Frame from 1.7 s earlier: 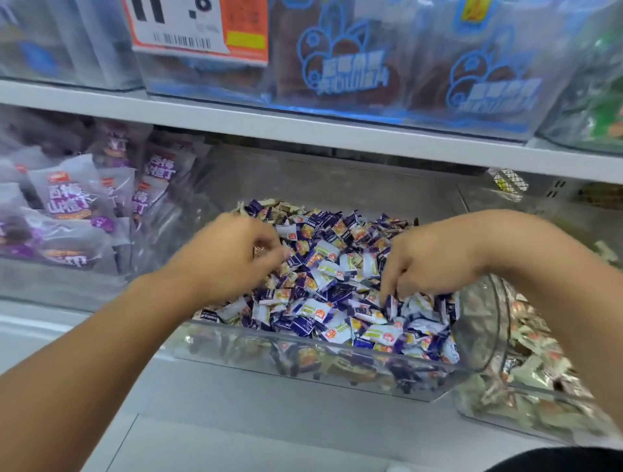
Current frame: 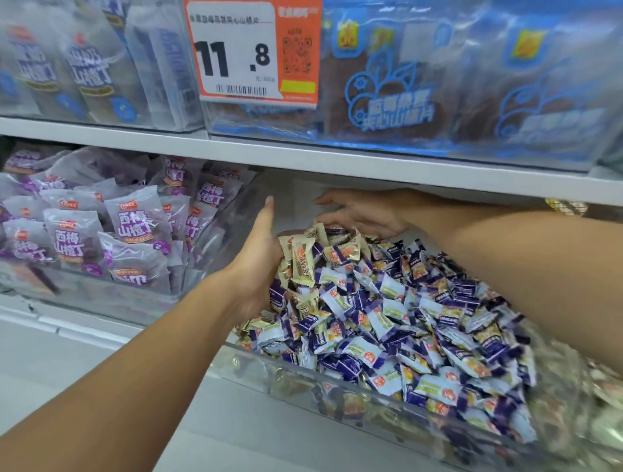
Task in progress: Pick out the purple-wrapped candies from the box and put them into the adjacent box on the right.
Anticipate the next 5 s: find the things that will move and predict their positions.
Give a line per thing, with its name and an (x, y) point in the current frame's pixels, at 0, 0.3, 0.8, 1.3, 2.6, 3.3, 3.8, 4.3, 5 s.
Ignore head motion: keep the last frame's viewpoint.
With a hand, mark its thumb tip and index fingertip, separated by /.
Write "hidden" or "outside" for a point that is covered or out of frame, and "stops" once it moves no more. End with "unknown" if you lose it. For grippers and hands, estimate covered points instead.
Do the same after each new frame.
pile of purple and gold wrapped candies: (360, 302) (380, 310) (439, 353) (437, 386) stops
handful of gold-wrapped candies: hidden hidden hidden hidden (334, 298) (330, 298) (350, 299) (340, 305) (321, 254)
handful of gold-wrapped candies: hidden hidden hidden hidden (470, 276) (419, 276) (417, 279) (453, 281) (449, 293)
left hand: (274, 195)/(324, 229) (304, 195)/(359, 240) (418, 242)/(429, 274) (338, 214)/(371, 215) (351, 305)/(357, 309) (351, 288)/(336, 315) (397, 341)/(366, 312) (374, 355)/(360, 316) (344, 286)/(344, 271)
right hand: (314, 215)/(310, 217) (335, 218)/(329, 238) (418, 274)/(405, 286) (408, 268)/(381, 253) (447, 241)/(464, 251) (394, 267)/(414, 288) (383, 308)/(423, 298) (433, 258)/(472, 285) (412, 323)/(426, 320)

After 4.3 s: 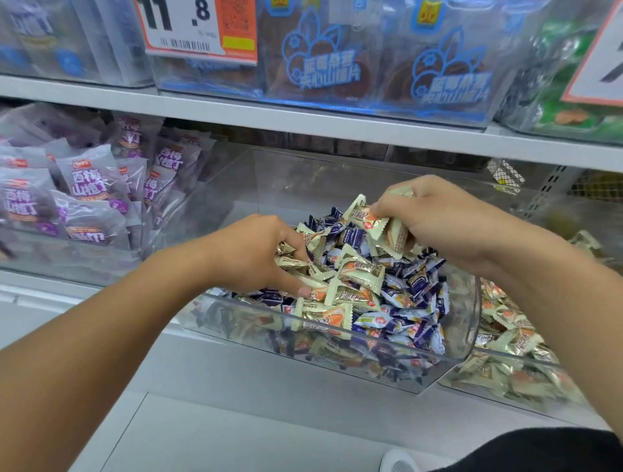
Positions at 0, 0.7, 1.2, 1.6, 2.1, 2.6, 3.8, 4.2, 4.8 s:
handful of gold-wrapped candies: (290, 255) (272, 209) (291, 201) (494, 219) (544, 252) hidden hidden hidden hidden
handful of gold-wrapped candies: (382, 226) (380, 238) (418, 215) (584, 274) outside hidden hidden hidden hidden
handful of gold-wrapped candies: hidden hidden hidden hidden hidden hidden (294, 197) (300, 217) (285, 205)
handful of gold-wrapped candies: hidden hidden hidden hidden hidden hidden (382, 245) (391, 208) (383, 208)
left hand: (317, 295)/(309, 265) (293, 237)/(293, 224) (324, 220)/(320, 207) (520, 246)/(510, 226) (567, 265)/(583, 207) (373, 225)/(369, 211) (294, 204)/(304, 202) (329, 261)/(303, 240) (286, 207)/(285, 202)
right hand: (367, 208)/(394, 228) (349, 265)/(360, 262) (370, 238)/(379, 236) (543, 260)/(536, 260) (606, 248)/(595, 252) (448, 240)/(439, 232) (387, 249)/(376, 244) (395, 193)/(383, 199) (369, 220)/(396, 216)

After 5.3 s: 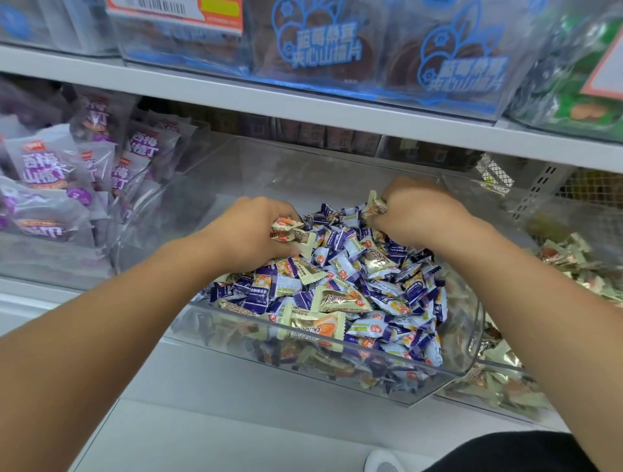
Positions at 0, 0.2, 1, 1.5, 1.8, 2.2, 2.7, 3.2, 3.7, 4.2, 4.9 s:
handful of gold-wrapped candies: (289, 232) (286, 225) (290, 246) (289, 209) (426, 194) (561, 231) hidden hidden hidden hidden hidden
handful of gold-wrapped candies: (375, 206) (370, 208) (375, 229) (391, 212) (540, 215) (608, 259) hidden hidden hidden hidden hidden
gold-wrapped candies with orange print: (313, 326) (313, 326) (313, 326) (313, 326) (313, 326) (313, 326) (313, 326) (313, 326) (313, 326) (295, 269) (225, 250)
handful of gold-wrapped candies: hidden hidden hidden hidden hidden hidden hidden hidden (329, 268) (335, 226) (296, 244)
left hand: (303, 251)/(300, 227) (299, 239)/(288, 224) (314, 286)/(289, 249) (310, 219)/(297, 231) (453, 201)/(443, 217) (614, 253)/(555, 232) (519, 255)/(517, 250) (380, 223)/(369, 228) (314, 281)/(294, 274) (297, 272)/(282, 274) (211, 246)/(211, 244)
right hand: (370, 213)/(393, 217) (362, 211)/(387, 225) (365, 258)/(406, 243) (383, 231)/(415, 230) (512, 241)/(533, 253) (582, 254)/(582, 265) (537, 314)/(511, 279) (505, 224)/(473, 202) (326, 276)/(319, 272) (336, 216)/(354, 228) (270, 288)/(269, 292)

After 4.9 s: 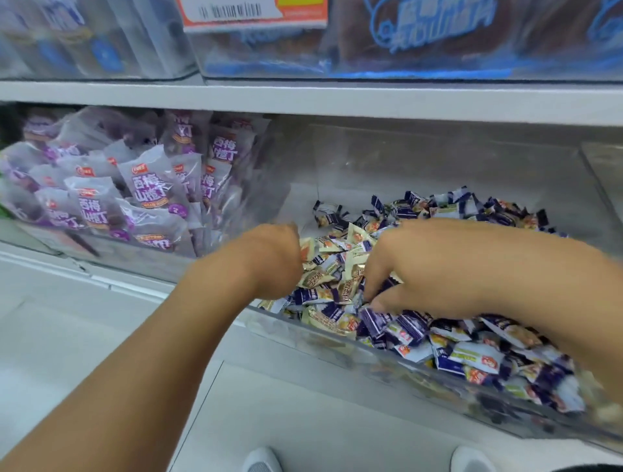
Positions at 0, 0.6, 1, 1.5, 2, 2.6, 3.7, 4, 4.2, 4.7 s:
gold-wrapped candies with orange print: (307, 251) (318, 254) (320, 245) (317, 238) (332, 248) (344, 256) outside outside hidden hidden
handful of gold-wrapped candies: (383, 250) (352, 259) (385, 189) (363, 225) (378, 228) (440, 244) outside outside outside hidden
left hand: (294, 250)/(292, 245) (324, 257)/(314, 250) (327, 254)/(323, 237) (320, 256)/(320, 234) (367, 287)/(319, 270) (353, 284)/(328, 280) outside outside outside (412, 221)/(399, 223)
right hand: (360, 305)/(357, 305) (368, 259)/(354, 252) (360, 194)/(381, 212) (373, 229)/(367, 224) (369, 222)/(386, 228) (425, 224)/(438, 240) outside outside outside (531, 270)/(506, 270)

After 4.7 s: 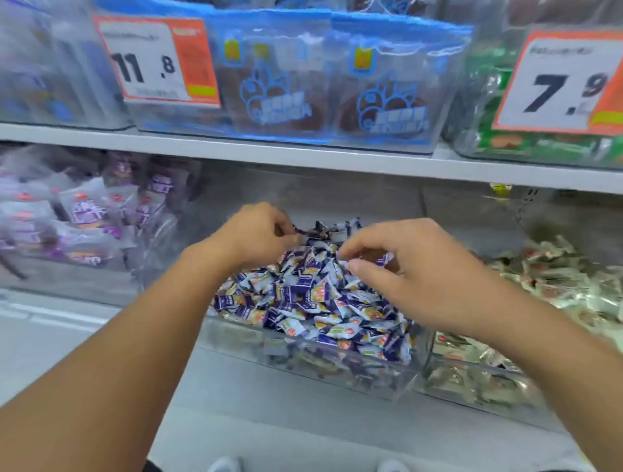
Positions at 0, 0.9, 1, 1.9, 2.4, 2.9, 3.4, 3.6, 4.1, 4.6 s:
handful of gold-wrapped candies: hidden (227, 268) (230, 266) (254, 256) hidden hidden hidden hidden (214, 268) (191, 278)
handful of gold-wrapped candies: hidden hidden (262, 268) (286, 240) (265, 263) (245, 286) (257, 279) (272, 306) (264, 258) (222, 279)
left hand: (299, 238)/(292, 241) (219, 278)/(217, 278) (217, 269)/(215, 264) (260, 258)/(242, 258) (203, 263)/(204, 256) (215, 286)/(204, 283) (201, 288)/(200, 286) (200, 284)/(197, 289) (208, 261)/(214, 261) (192, 260)/(191, 266)
right hand: (348, 259)/(337, 261) (265, 275)/(244, 270) (272, 264)/(253, 270) (277, 250)/(265, 233) (237, 290)/(259, 279) (226, 279)/(257, 277) (231, 281)/(221, 288) (249, 297)/(257, 307) (236, 258)/(252, 257) (219, 289)/(232, 278)

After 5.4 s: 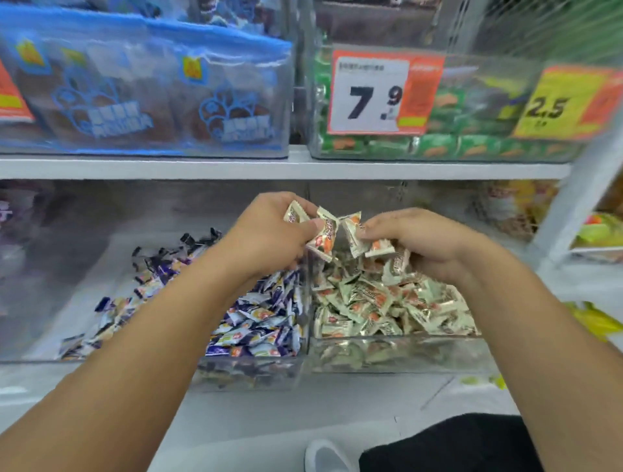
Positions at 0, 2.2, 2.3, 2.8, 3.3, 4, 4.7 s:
small bunch of gold-wrapped candies: hidden (132, 341) (124, 330) (109, 283) (107, 299) (145, 270) (72, 252)
gold-wrapped candy: hidden hidden hidden (187, 359) (188, 360) (182, 268) hidden
left hand: (319, 218)/(318, 218) (131, 352)/(121, 331) (130, 335)/(119, 322) (115, 287)/(112, 279) (130, 309)/(129, 309) (155, 272)/(138, 280) (75, 266)/(37, 275)
right hand: (351, 237)/(353, 242) (103, 211)/(143, 270) (111, 224)/(155, 291) (193, 282)/(178, 285) (172, 356)/(176, 346) (154, 293)/(149, 285) (180, 299)/(166, 317)

